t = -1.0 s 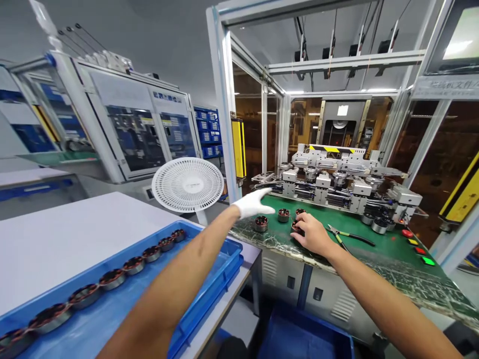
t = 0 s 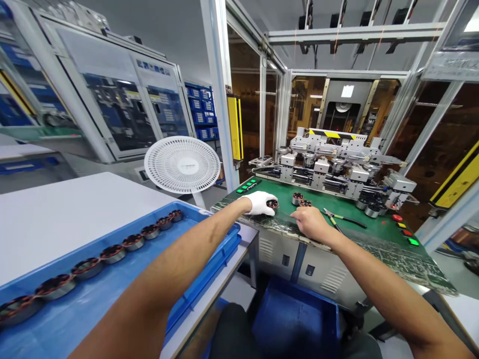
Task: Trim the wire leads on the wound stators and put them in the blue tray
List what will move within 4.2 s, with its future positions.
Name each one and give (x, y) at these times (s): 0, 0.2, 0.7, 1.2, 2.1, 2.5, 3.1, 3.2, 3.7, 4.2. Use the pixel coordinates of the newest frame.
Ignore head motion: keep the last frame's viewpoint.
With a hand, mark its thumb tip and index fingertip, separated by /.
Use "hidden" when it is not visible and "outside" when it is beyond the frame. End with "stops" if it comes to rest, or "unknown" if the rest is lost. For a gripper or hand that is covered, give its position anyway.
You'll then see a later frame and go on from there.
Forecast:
copper-wound metal stator: (298, 199) (298, 199) (296, 203) (289, 204) hidden hidden (285, 208) stops
copper-wound metal stator: (305, 204) (305, 204) (317, 206) (319, 204) (322, 206) (305, 210) (293, 290) (297, 296) (291, 335) (277, 295)
left hand: (272, 215)/(276, 203) (280, 209)/(282, 190) (295, 211)/(294, 206) (289, 214)/(287, 210) (321, 218)/(325, 204) (308, 222)/(310, 202) (298, 302)/(299, 277) (297, 304)/(304, 284) outside/(298, 318) (281, 312)/(274, 275)
right hand: (298, 219)/(293, 219) (304, 213)/(305, 203) (316, 208)/(318, 207) (306, 217)/(300, 218) (327, 214)/(324, 217) (334, 227)/(321, 225) (332, 311)/(331, 277) (323, 312)/(324, 288) (336, 330)/(324, 337) (328, 225)/(336, 212)

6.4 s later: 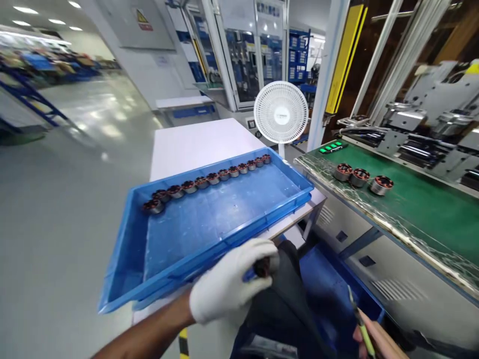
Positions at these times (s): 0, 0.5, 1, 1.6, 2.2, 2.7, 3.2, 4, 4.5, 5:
copper-wound metal stator: (343, 173) (343, 173) (343, 173) (343, 177) (432, 305) (418, 319) (404, 337) (364, 275) (335, 251) (352, 276)
copper-wound metal stator: (266, 264) (168, 201) stops
green and black wire cutters: hidden hidden hidden outside outside outside outside outside outside (387, 354)
left hand: (266, 272)/(277, 254) (175, 206)/(177, 196) (242, 184)/(238, 166) (343, 178)/(352, 167) (441, 308)/outside (416, 314)/(470, 327) outside/(442, 344) (382, 301)/(378, 264) (352, 269)/(345, 237) (368, 303)/(364, 262)

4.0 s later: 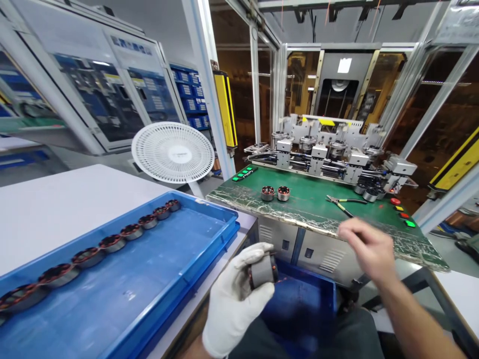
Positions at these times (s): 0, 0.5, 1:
copper-wound metal stator: (262, 271) (243, 267) (252, 279)
green and black wire cutters: (341, 204) (341, 220) (304, 315)
left hand: (272, 281)/(262, 258) (253, 273)/(246, 250) (263, 291)/(252, 263)
right hand: (335, 228)/(333, 230) (343, 233)/(343, 212) (315, 332)/(297, 293)

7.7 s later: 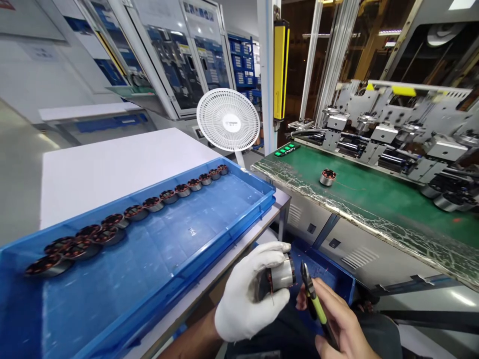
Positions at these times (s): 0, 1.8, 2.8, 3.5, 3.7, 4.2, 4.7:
copper-wound metal stator: (281, 274) (124, 229) stops
copper-wound metal stator: (328, 177) (331, 177) (392, 318) (346, 275) (340, 277) (305, 267) (300, 264)
green and black wire cutters: (316, 304) (391, 205) (398, 206) (398, 206) (398, 206) (386, 208) (336, 310)
left hand: (283, 290)/(281, 262) (327, 188)/(327, 163) (361, 349)/(364, 287) (342, 302)/(333, 253) (332, 293)/(325, 255) (307, 281)/(299, 249) (305, 283)/(296, 248)
right hand: (320, 337)/(305, 285) (391, 210)/(391, 203) (425, 329)/(393, 320) (367, 289)/(364, 300) (383, 270)/(378, 273) (388, 220)/(395, 205) (346, 321)/(332, 286)

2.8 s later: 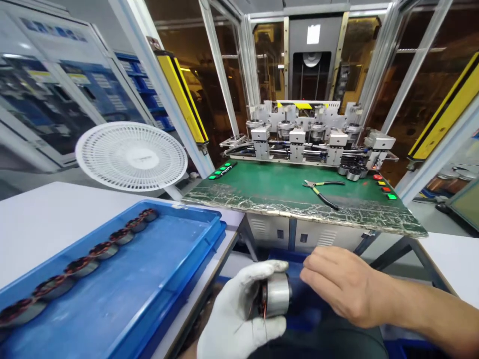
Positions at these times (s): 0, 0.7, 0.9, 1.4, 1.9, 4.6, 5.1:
copper-wound metal stator: (275, 295) (240, 279) (226, 286) (187, 296) (190, 294) outside outside
green and black wire cutters: (319, 189) (319, 189) (319, 189) (316, 193) (284, 305) (279, 186) (279, 186)
left hand: (283, 331)/(273, 277) (261, 300)/(249, 260) (248, 298)/(236, 267) (223, 301)/(206, 276) (222, 304)/(205, 275) (171, 267)/(164, 259) (176, 254)/(172, 244)
right hand: (316, 285)/(308, 289) (283, 276)/(280, 287) (294, 253)/(292, 257) (317, 203)/(322, 188) (294, 309)/(271, 286) unknown

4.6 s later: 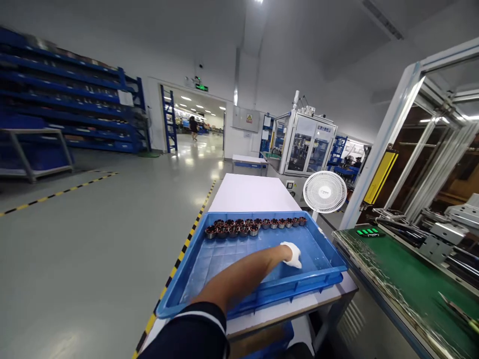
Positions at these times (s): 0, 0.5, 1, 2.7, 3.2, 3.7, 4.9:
left hand: (302, 271)/(298, 259) (305, 264)/(303, 253) (304, 264)/(303, 255) (310, 269)/(308, 258) stops

